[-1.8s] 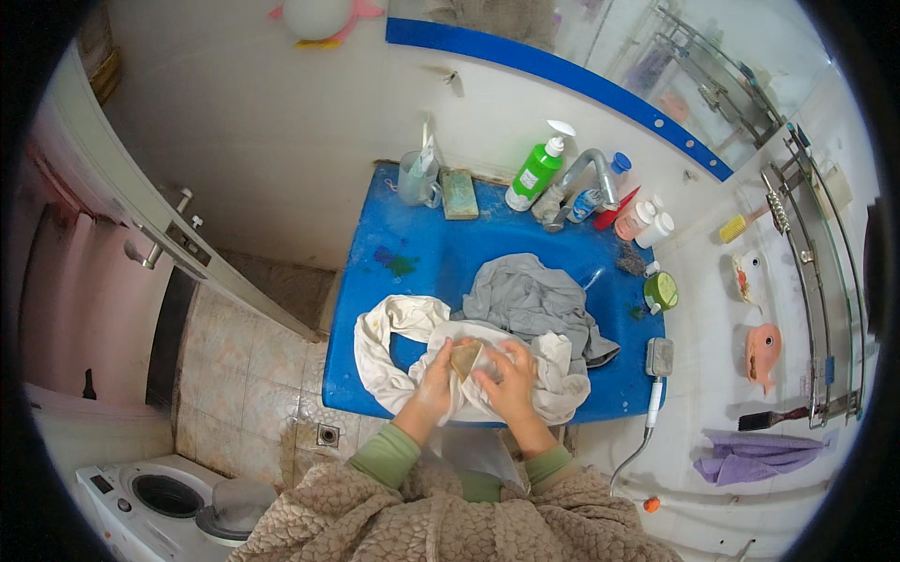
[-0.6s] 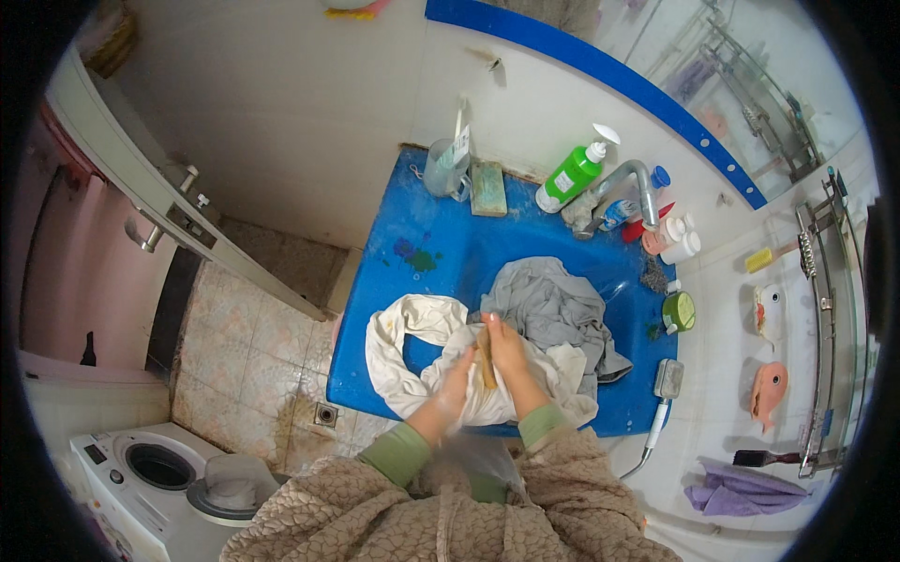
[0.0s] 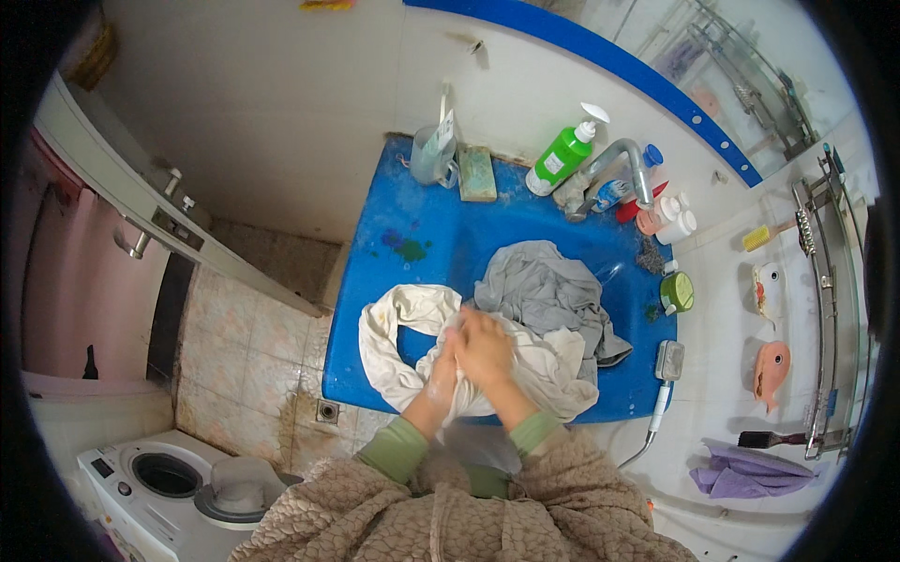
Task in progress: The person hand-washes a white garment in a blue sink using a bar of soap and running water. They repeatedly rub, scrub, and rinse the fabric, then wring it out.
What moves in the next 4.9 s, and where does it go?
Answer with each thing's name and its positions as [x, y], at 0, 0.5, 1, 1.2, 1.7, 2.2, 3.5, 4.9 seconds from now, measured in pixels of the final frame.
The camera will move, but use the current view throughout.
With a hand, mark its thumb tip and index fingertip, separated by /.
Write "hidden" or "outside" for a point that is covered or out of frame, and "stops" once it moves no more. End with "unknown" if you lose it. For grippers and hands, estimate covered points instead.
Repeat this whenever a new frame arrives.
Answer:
white garment: [475, 362] [468, 371] [469, 369] [502, 361] [473, 344] [479, 341] [466, 356] [463, 352]
tan bar of soap: hidden hidden hidden hidden [477, 367] [477, 366] [461, 353] [484, 362]
left hand: [447, 329]/[479, 322] [446, 327]/[480, 320] [449, 326]/[479, 323] [435, 332]/[470, 320] [438, 324]/[475, 319] [440, 323]/[477, 320] [436, 326]/[481, 321] [458, 333]/[490, 337]
right hand: [451, 332]/[463, 312] [457, 322]/[475, 302] [463, 319]/[479, 298] [445, 348]/[456, 319] [488, 307]/[493, 293] [504, 337]/[513, 327] [459, 377]/[467, 352] [490, 316]/[490, 305]

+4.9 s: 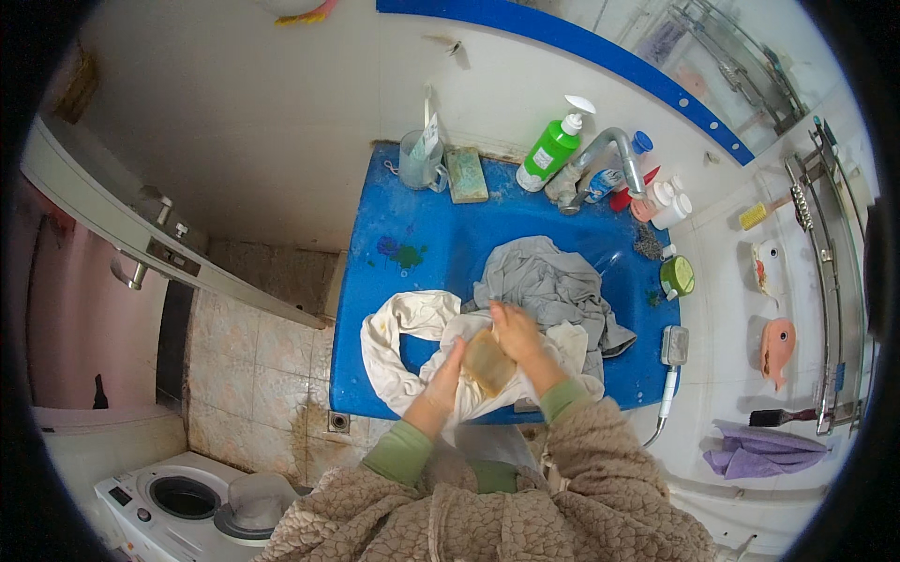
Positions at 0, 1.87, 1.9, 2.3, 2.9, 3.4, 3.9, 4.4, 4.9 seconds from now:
white garment: [467, 354] [629, 326] [647, 325] [611, 324] [530, 369] [531, 361] [533, 364] [526, 370] [518, 368]
tan bar of soap: [488, 362] [536, 378] [530, 375] hidden hidden hidden hidden hidden hidden
left hand: [460, 336]/[493, 337] [659, 287]/[655, 272] [683, 282]/[677, 266] [620, 230]/[640, 227] [450, 352]/[460, 347] [417, 355]/[435, 351] [412, 358]/[432, 354] [411, 357]/[433, 352] [418, 365]/[430, 358]
right hand: [491, 316]/[491, 305] [564, 359]/[550, 338] [558, 354]/[544, 332] [548, 322]/[531, 290] [600, 373]/[602, 349] [486, 370]/[474, 349] [484, 375]/[472, 356] [498, 377]/[492, 359] [511, 372]/[506, 352]

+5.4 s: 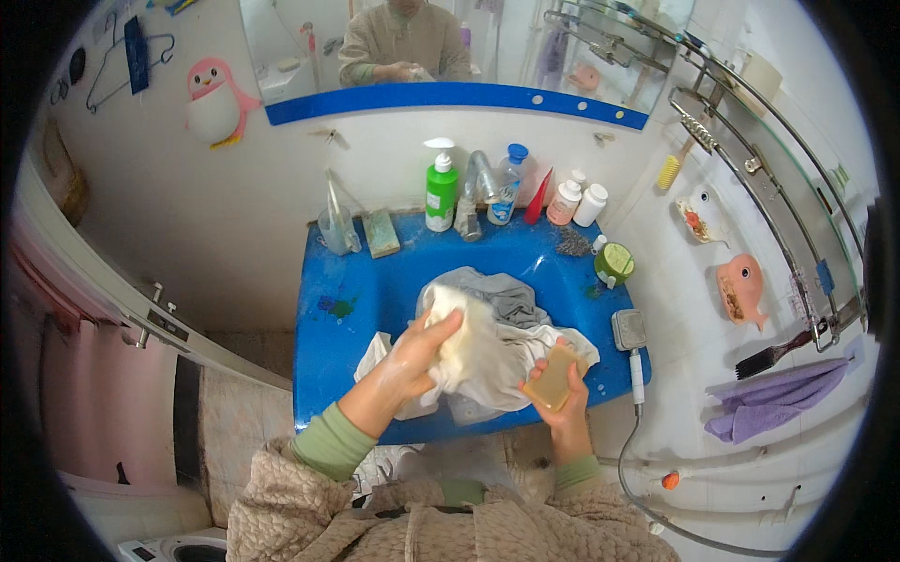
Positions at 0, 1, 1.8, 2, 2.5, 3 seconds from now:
white garment: [485, 358] [478, 366] [468, 379] [474, 372] stops
tan bar of soap: [554, 377] [593, 388] hidden hidden hidden hidden
left hand: [457, 312]/[471, 306] [360, 412]/[365, 400] [364, 417]/[361, 426] [358, 421]/[355, 430] [354, 415]/[349, 426] [350, 414]/[346, 422]
right hand: [577, 362]/[559, 341] [599, 370]/[582, 358] [483, 347]/[485, 342] [443, 405]/[422, 402] [442, 404]/[433, 396] [444, 407]/[435, 402]

